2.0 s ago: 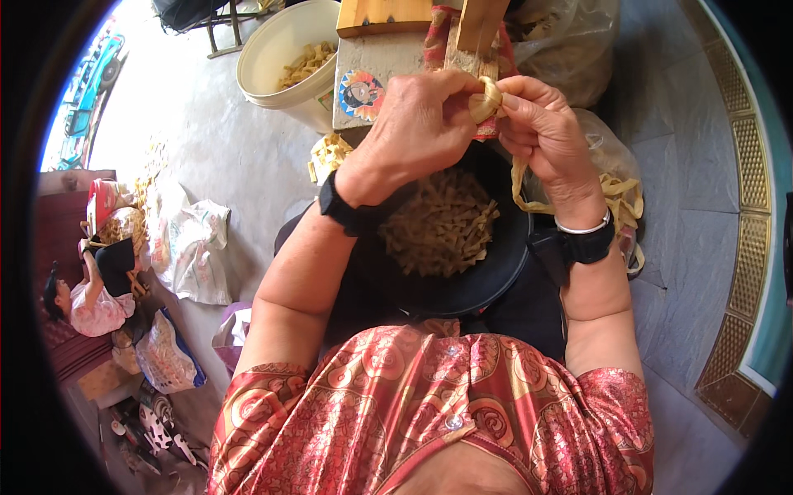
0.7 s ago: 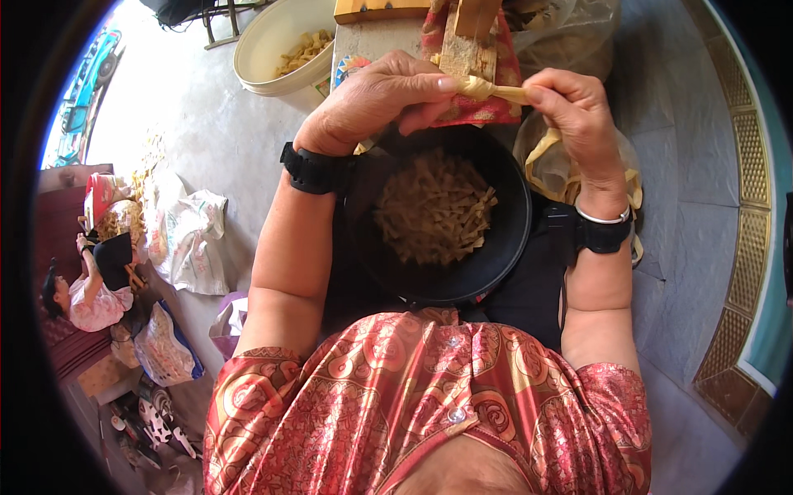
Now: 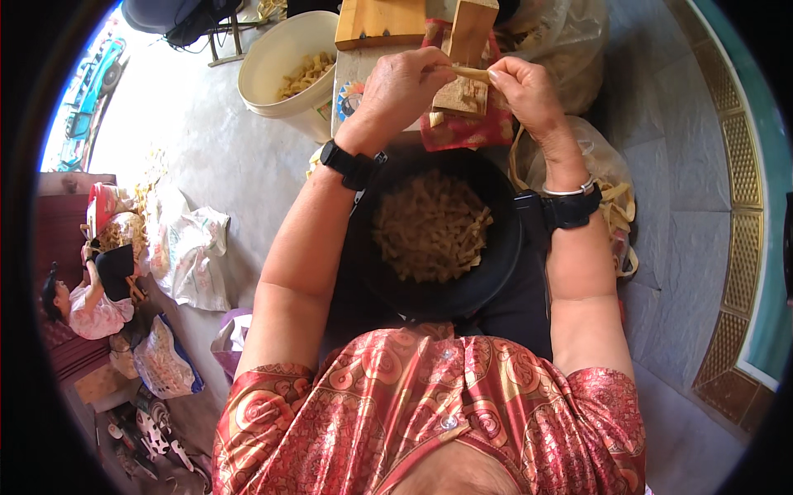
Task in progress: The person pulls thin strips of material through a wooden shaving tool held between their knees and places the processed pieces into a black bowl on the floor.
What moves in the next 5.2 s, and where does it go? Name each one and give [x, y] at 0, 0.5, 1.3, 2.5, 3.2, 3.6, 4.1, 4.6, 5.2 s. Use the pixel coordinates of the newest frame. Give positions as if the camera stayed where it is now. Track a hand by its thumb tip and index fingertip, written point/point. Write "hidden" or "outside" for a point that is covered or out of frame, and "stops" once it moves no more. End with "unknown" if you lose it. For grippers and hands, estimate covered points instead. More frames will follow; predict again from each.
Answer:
long pale yellow strip: [477, 75] [473, 91] [459, 106] [476, 111] [498, 115] [484, 132] [472, 79] [479, 95] [492, 101]
left hand: [452, 75]/[446, 70] [466, 112]/[448, 117] [469, 102]/[479, 81] [464, 119]/[460, 112] [435, 95]/[406, 131] [470, 141]/[461, 142] [449, 79]/[435, 76] [471, 121]/[465, 104] [467, 116]/[458, 91]
right hand: [490, 72]/[491, 83] [480, 82]/[477, 97] [452, 115]/[441, 111] [485, 113]/[470, 106] [514, 109]/[512, 123] [488, 122]/[489, 135] [486, 75]/[489, 79] [480, 89]/[479, 110] [490, 95]/[483, 110]

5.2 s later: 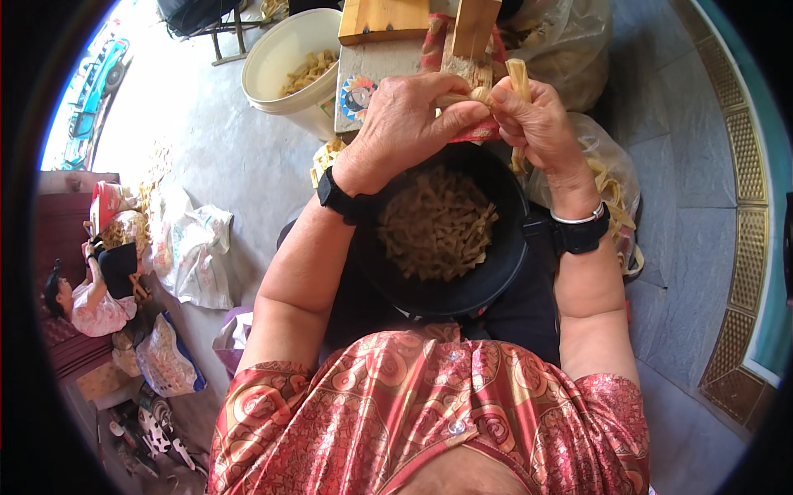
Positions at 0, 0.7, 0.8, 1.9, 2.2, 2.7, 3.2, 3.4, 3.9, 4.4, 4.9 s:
long pale yellow strip: [498, 94] hidden hidden [475, 87] [484, 115] [481, 119] [481, 106] [498, 107] [486, 114] [500, 80] [435, 107]
left hand: [473, 109]/[463, 85] [499, 125]/[489, 108] [497, 127]/[487, 112] [484, 95]/[490, 79] [453, 118]/[461, 107] [450, 108]/[452, 101] [472, 108]/[460, 127] [441, 82]/[434, 107] [467, 126]/[456, 132] [453, 98]/[431, 98] [385, 39]/[413, 56]
right hand: [496, 88]/[489, 104] [521, 102]/[515, 113] [524, 104]/[518, 115] [462, 110]/[461, 111] [488, 97]/[479, 121] [486, 117]/[480, 117] [492, 106]/[479, 103] [529, 106]/[520, 113] [498, 107]/[497, 118] [498, 75]/[513, 87] [450, 104]/[442, 131]

